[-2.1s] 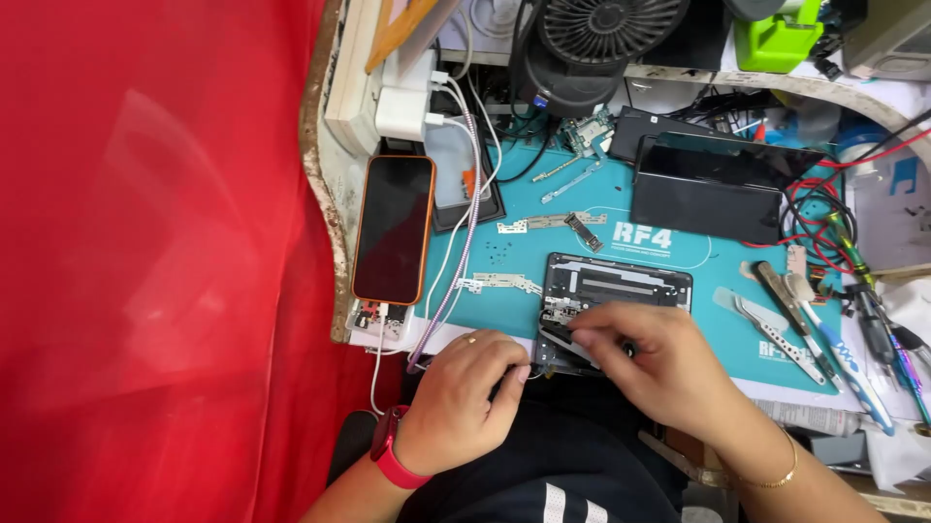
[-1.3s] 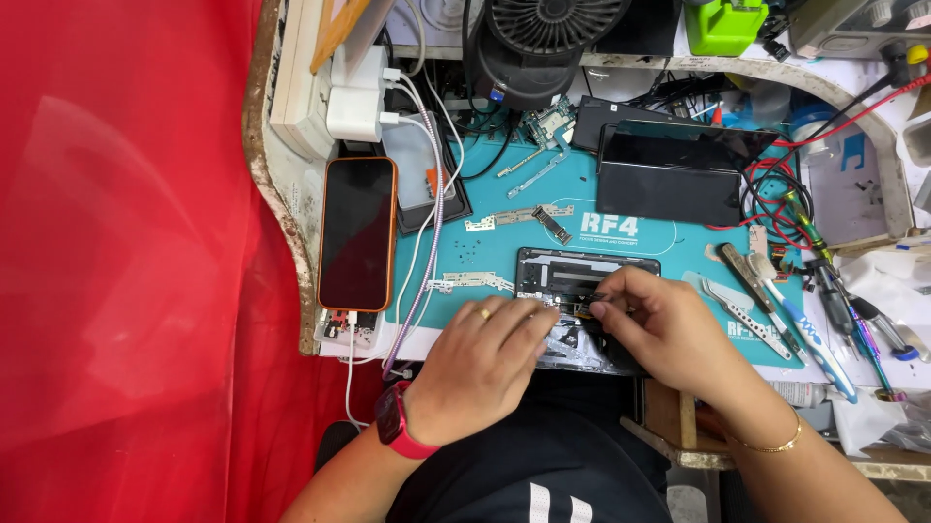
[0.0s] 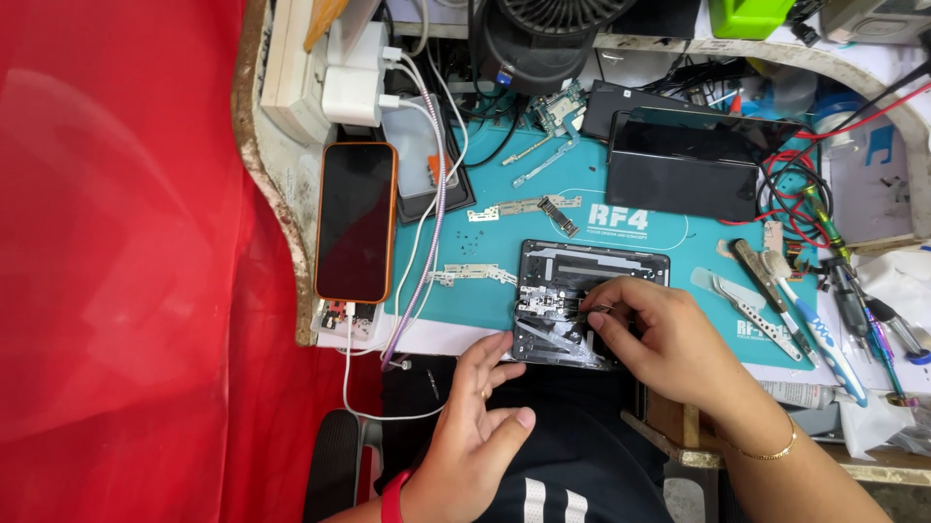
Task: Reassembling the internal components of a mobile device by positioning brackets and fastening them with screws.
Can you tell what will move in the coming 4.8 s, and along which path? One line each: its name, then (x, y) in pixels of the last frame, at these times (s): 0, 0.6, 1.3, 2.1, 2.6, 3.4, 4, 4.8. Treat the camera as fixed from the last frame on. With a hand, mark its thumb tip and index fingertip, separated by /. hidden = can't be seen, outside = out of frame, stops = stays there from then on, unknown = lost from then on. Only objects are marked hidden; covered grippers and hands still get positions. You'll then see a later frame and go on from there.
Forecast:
opened foldable phone chassis: (592, 307) (604, 317) (604, 333) (604, 331) (599, 339) stops
black flex cable with gold connector: (586, 314) (615, 318) (596, 339) (596, 333) (590, 344) (576, 337) (573, 336) (576, 326)
left hand: (527, 412)/(501, 336) (558, 381)/(547, 326) (546, 381)/(539, 344) (538, 369)/(565, 353) (548, 382)/(565, 374) (536, 373)/(558, 362) (539, 376)/(556, 354) (543, 381)/(565, 351)
right hand: (596, 318)/(592, 316) (626, 322)/(627, 326) (606, 343)/(605, 346) (601, 339)/(604, 344) (593, 354)/(594, 356) (586, 348)/(587, 348) (582, 346)/(590, 349) (626, 329)/(631, 335)

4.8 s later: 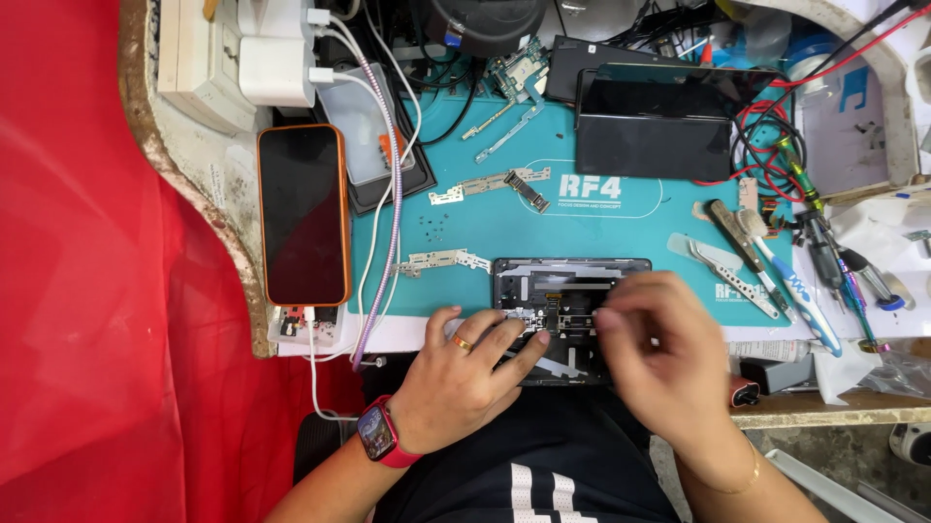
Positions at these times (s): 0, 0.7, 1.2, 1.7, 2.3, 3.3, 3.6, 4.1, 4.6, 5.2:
black flex cable with gold connector: (527, 192) (527, 192) (527, 192) (527, 192) (527, 192) (517, 178) (569, 192) (614, 287) (627, 294) (649, 304)
left hand: (524, 367)/(544, 336) (507, 383)/(537, 334) (513, 386)/(540, 338) (527, 383)/(543, 335) (545, 372)/(533, 340) (542, 368)/(551, 352) (543, 370)/(551, 353) (546, 373)/(560, 351) (547, 375)/(567, 347) (553, 362)/(567, 347)

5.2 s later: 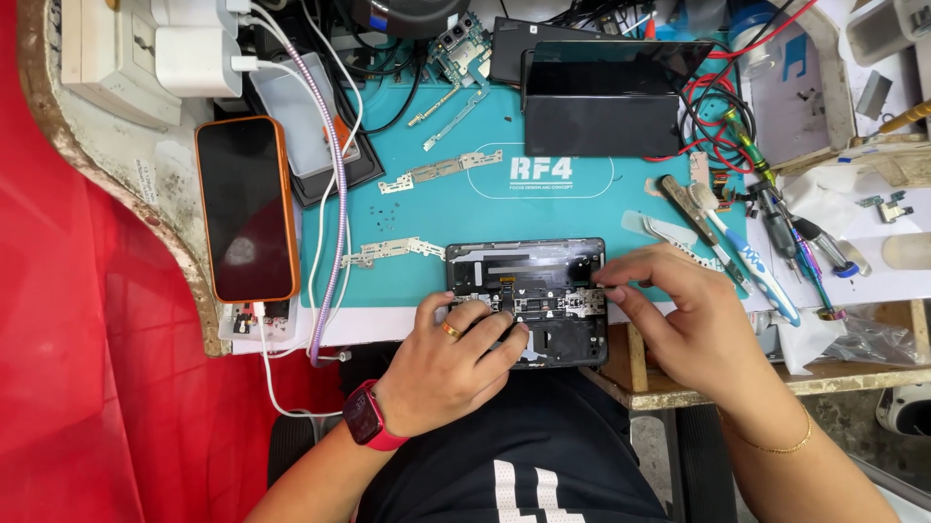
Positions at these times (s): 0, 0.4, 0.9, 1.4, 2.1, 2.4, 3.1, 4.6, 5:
opened foldable phone chassis: (527, 304) (527, 303) (527, 303) (527, 304) (524, 306) (525, 305) (525, 306) (532, 335) (525, 320)
black flex cable with gold connector: (598, 283) (556, 298) (536, 301) (526, 301) (526, 298) (531, 297) (532, 297) hidden hidden
short silver bracket: (429, 250) (429, 250) (429, 250) (429, 250) (429, 250) (429, 250) (429, 250) (423, 247) (415, 232)
right hand: (611, 292)/(600, 287) (569, 305)/(567, 300) (554, 307)/(545, 298) (547, 318)/(531, 308) (535, 309)/(521, 294) (542, 312)/(525, 289) (541, 313)/(521, 282) (441, 245)/(444, 235) (438, 231)/(440, 226)

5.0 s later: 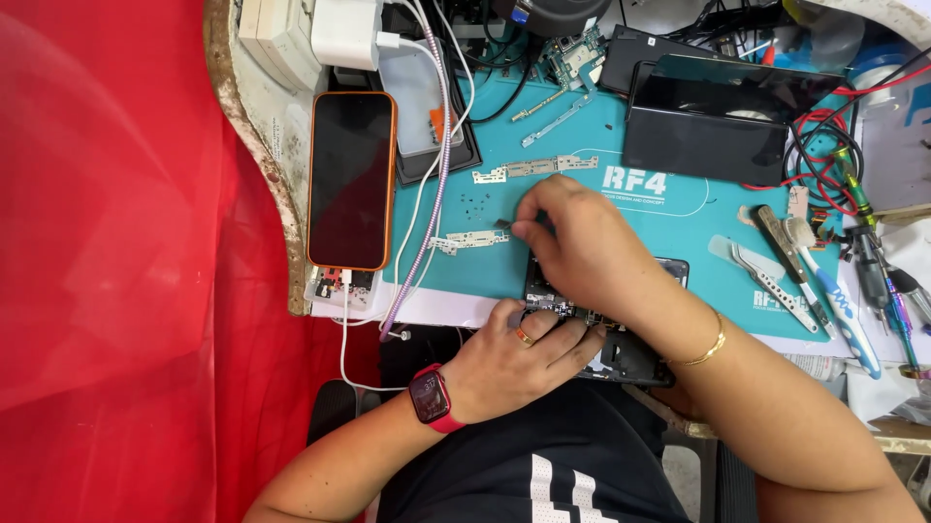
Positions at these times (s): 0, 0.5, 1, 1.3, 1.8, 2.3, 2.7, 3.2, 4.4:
wide perforated silver bracket: (474, 238) (473, 238) (601, 278) (621, 313) (613, 316) (626, 311) (611, 309) (605, 317) (586, 321)
short silver bracket: (505, 225) (528, 215) (551, 205) stops
left hand: (580, 348)/(597, 331) (580, 349)/(597, 330) (577, 348)/(598, 329) (571, 341)/(601, 328) (574, 342)/(600, 329) (569, 341)/(601, 328) (574, 342)/(601, 327) (580, 350)/(598, 330) (571, 359)/(555, 355)
right hand: (526, 228)/(529, 223) (499, 237)/(502, 233) (606, 252)/(601, 256) (653, 298)/(645, 298) (637, 327)/(634, 319) (659, 322)/(664, 320) (640, 329)/(635, 330) (636, 317)/(629, 312) (626, 335)/(602, 338)

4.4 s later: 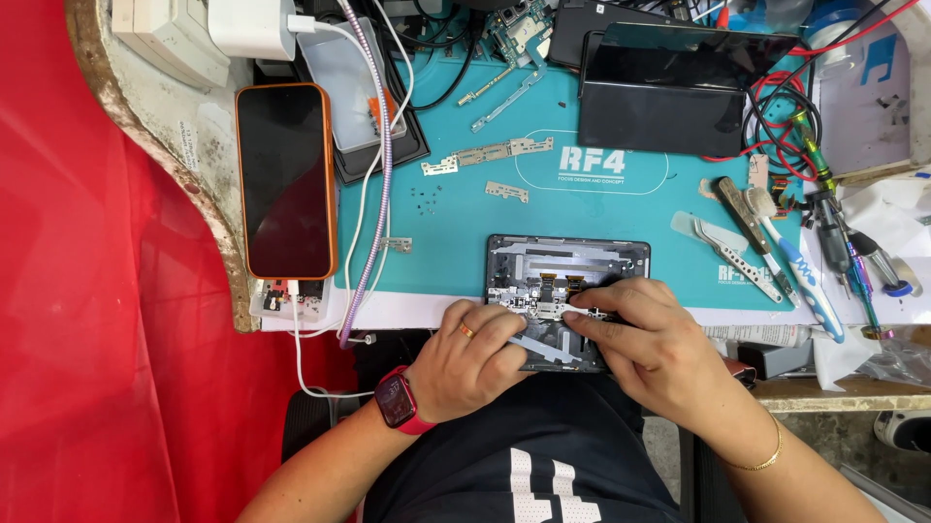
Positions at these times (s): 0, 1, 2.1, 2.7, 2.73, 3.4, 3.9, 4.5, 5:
black precision screwdriver: (832, 241) (832, 241) (832, 241) (842, 256) (844, 257) (719, 193) (459, 188) (618, 277) (605, 298)
left hand: (539, 351)/(521, 349) (537, 337)/(553, 322) (534, 369)/(550, 318) (541, 369)/(552, 323) (541, 368)/(551, 324) (538, 370)/(546, 323) (549, 384)/(542, 326) (534, 348)/(548, 323) (547, 349)/(546, 325)
right hand: (591, 324)/(567, 328) (599, 337)/(575, 315) (786, 263)/(787, 243) (819, 256)/(843, 241) (819, 255)/(844, 241) (683, 223)/(740, 174) (459, 209)/(467, 174) (603, 285)/(629, 228) (585, 317)/(616, 272)

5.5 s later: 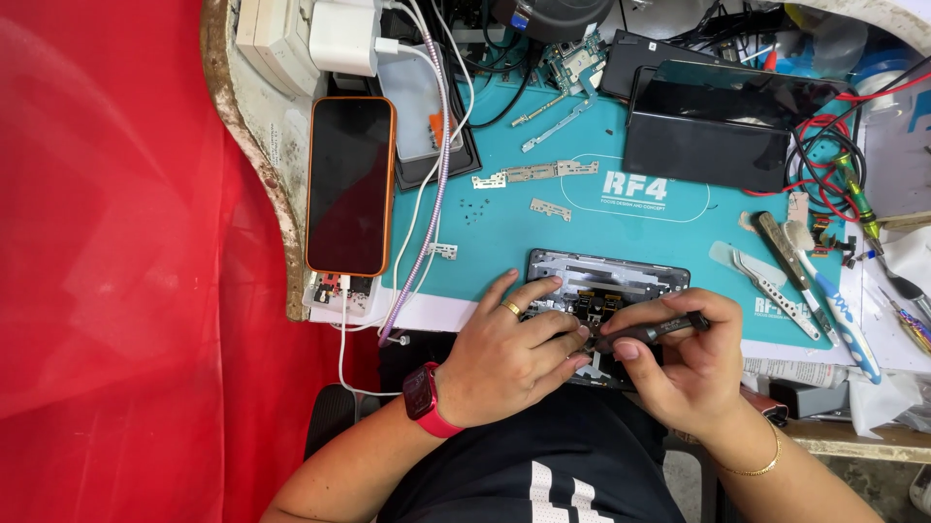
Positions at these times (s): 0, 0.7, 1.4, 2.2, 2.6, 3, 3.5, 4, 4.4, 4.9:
black precision screwdriver: (653, 330) (659, 341) (620, 340) (621, 340) (617, 338) (617, 338) (658, 391) (624, 387) (633, 235) (567, 208)
left hand: (586, 358)/(584, 337) (581, 389)/(579, 338) (583, 388)/(580, 334) (584, 387)/(566, 346) (579, 386)/(558, 337) (580, 389)/(565, 329) (583, 385)/(582, 330) (583, 385)/(591, 329) (578, 390)/(588, 333) (578, 388)/(580, 331)
right hand: (626, 346)/(671, 312) (632, 350)/(673, 329) (620, 367)/(633, 333) (644, 362)/(634, 330) (625, 363)/(633, 330) (627, 360)/(629, 325) (683, 371)/(669, 378) (642, 365)/(641, 375) (624, 243)/(609, 234) (565, 217)/(569, 206)

